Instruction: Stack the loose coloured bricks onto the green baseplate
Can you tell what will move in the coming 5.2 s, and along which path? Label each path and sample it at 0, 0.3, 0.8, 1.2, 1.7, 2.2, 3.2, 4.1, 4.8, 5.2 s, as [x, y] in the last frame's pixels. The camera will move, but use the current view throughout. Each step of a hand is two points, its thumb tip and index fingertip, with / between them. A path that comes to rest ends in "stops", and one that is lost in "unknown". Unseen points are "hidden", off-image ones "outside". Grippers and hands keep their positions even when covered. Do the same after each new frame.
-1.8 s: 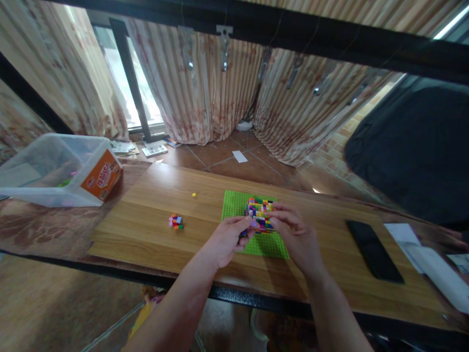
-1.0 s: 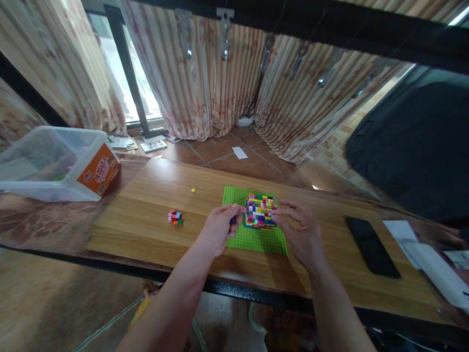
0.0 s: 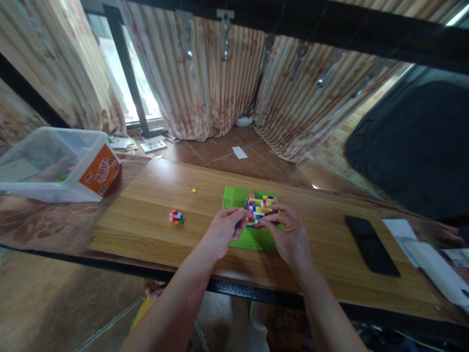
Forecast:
left hand: [247, 211]/[252, 218] [236, 204]/[247, 210] [238, 204]/[251, 205] [239, 205]/[251, 207] [244, 212]/[246, 216] [248, 215]/[250, 221] [245, 211]/[251, 220] [254, 210]/[250, 222] [260, 217]/[253, 227] [260, 220]/[257, 230]
right hand: [262, 220]/[261, 223] [263, 219]/[262, 220] [249, 223]/[245, 214] [256, 219]/[254, 218] [271, 213]/[266, 210] [257, 220]/[252, 217] [257, 220]/[255, 221] [250, 222]/[249, 221] [256, 222]/[253, 223] [258, 225]/[255, 225]

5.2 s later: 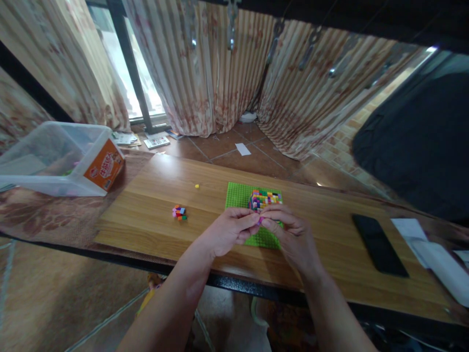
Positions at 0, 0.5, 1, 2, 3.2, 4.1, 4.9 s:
pinkish purple brick: [260, 220] [262, 213] hidden hidden [273, 186] [254, 190] [253, 191]
left hand: [265, 216]/[261, 226] [246, 208]/[250, 217] [252, 210]/[249, 225] [245, 205]/[248, 212] [250, 196]/[250, 198] [256, 200]/[258, 203] [255, 200]/[257, 202]
right hand: [262, 221]/[259, 221] [265, 216]/[261, 215] [256, 215]/[254, 215] [258, 222]/[254, 215] [274, 186]/[270, 186] [256, 192]/[252, 192] [253, 194]/[255, 199]

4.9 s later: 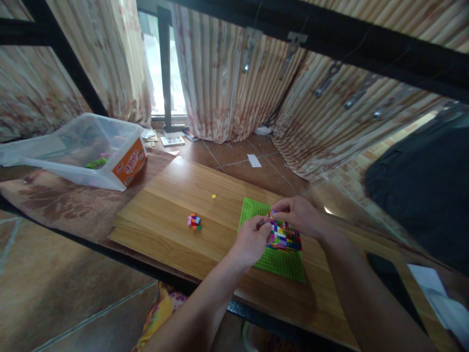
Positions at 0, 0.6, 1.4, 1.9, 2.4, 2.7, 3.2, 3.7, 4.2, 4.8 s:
handful of mixed coloured bricks: hidden [250, 226] [260, 225] hidden hidden hidden hidden hidden hidden hidden
left hand: [276, 223]/[277, 226] [251, 208]/[261, 208] [255, 204]/[271, 203] [284, 221]/[275, 228] [286, 226]/[276, 230] [277, 221]/[271, 223] [278, 222]/[271, 223] [278, 223]/[271, 224] [277, 223]/[272, 224] [282, 222]/[271, 229]
right hand: [273, 216]/[273, 220] [274, 214]/[273, 210] [271, 221]/[263, 219] [277, 224]/[271, 223] [293, 222]/[286, 221] [288, 213]/[281, 211] [279, 210]/[271, 210] [280, 210]/[271, 210] [277, 210]/[270, 210] [274, 224]/[266, 220]

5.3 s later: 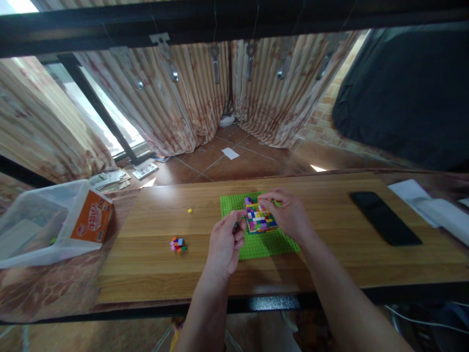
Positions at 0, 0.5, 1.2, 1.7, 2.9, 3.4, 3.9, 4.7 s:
handful of mixed coloured bricks: [237, 227] [235, 227] [234, 227] [234, 227] [140, 249] [131, 252] [146, 249] [166, 244]
pink brick: [259, 201] [250, 203] [248, 201] hidden hidden hidden hidden hidden
left hand: [241, 210]/[247, 214] [240, 211]/[244, 213] [239, 211]/[244, 214] [235, 210]/[240, 213] [134, 236]/[129, 239] [126, 239]/[121, 244] [139, 235]/[138, 238] [158, 232]/[160, 234]
right hand: [259, 200]/[255, 202] [250, 202]/[248, 201] [248, 202]/[245, 199] [249, 201]/[248, 198] [164, 228]/[167, 227] [173, 242]/[182, 241] [182, 240]/[191, 240] [186, 239]/[195, 239]

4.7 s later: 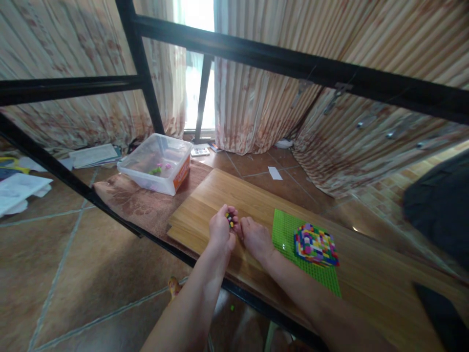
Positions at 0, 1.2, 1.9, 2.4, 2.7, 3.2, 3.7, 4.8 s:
handful of mixed coloured bricks: [231, 220] [239, 224] [263, 230] [297, 240] [295, 240] [291, 239] [287, 239] [293, 238]
red brick: hidden [253, 235] [319, 225] [314, 223] [316, 229] stops
left hand: [228, 207]/[231, 210] [235, 208]/[239, 209] [265, 213]/[268, 220] [308, 230]/[300, 228] [312, 234]/[306, 232] [312, 234]/[306, 234] [287, 224]/[299, 225] [289, 220]/[299, 221]
right hand: [237, 225]/[241, 229] [262, 209]/[256, 211] [317, 231]/[312, 229] [313, 225]/[307, 223] [314, 230]/[306, 228] [311, 230]/[305, 227] [327, 230]/[323, 227] [308, 238]/[304, 237]

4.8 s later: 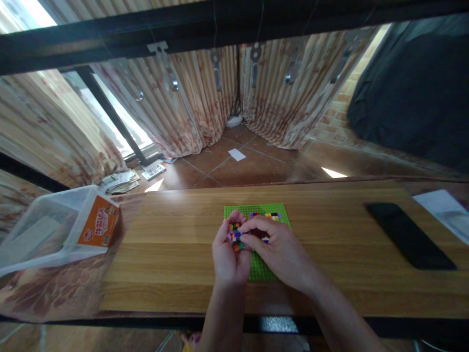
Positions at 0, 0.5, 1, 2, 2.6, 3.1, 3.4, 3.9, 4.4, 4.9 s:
handful of mixed coloured bricks: [236, 238] [233, 234] hidden hidden hidden hidden hidden [245, 233] [246, 241] [237, 240]
light blue brick: hidden [249, 224] [254, 227] [262, 214] [261, 215] [261, 215] [261, 215] [261, 216] hidden hidden
dark purple brick: hidden hidden [246, 224] [239, 223] [239, 224] [239, 224] [240, 223] [245, 226] [250, 227] [261, 218]
left hand: [228, 219]/[236, 216] [249, 220]/[247, 229] [248, 222]/[244, 231] [239, 220]/[239, 228] [240, 221]/[239, 228] [241, 221]/[239, 228] [241, 221]/[240, 229] [247, 222]/[246, 231] [251, 223]/[252, 234] [241, 224]/[242, 227]
right hand: [241, 236]/[236, 238] [251, 225]/[244, 226] [255, 225]/[251, 227] [265, 214]/[262, 216] [262, 218]/[262, 212] [261, 217]/[257, 215] [261, 217]/[255, 216] [265, 216]/[258, 211] [253, 226]/[247, 229] [263, 218]/[258, 219]

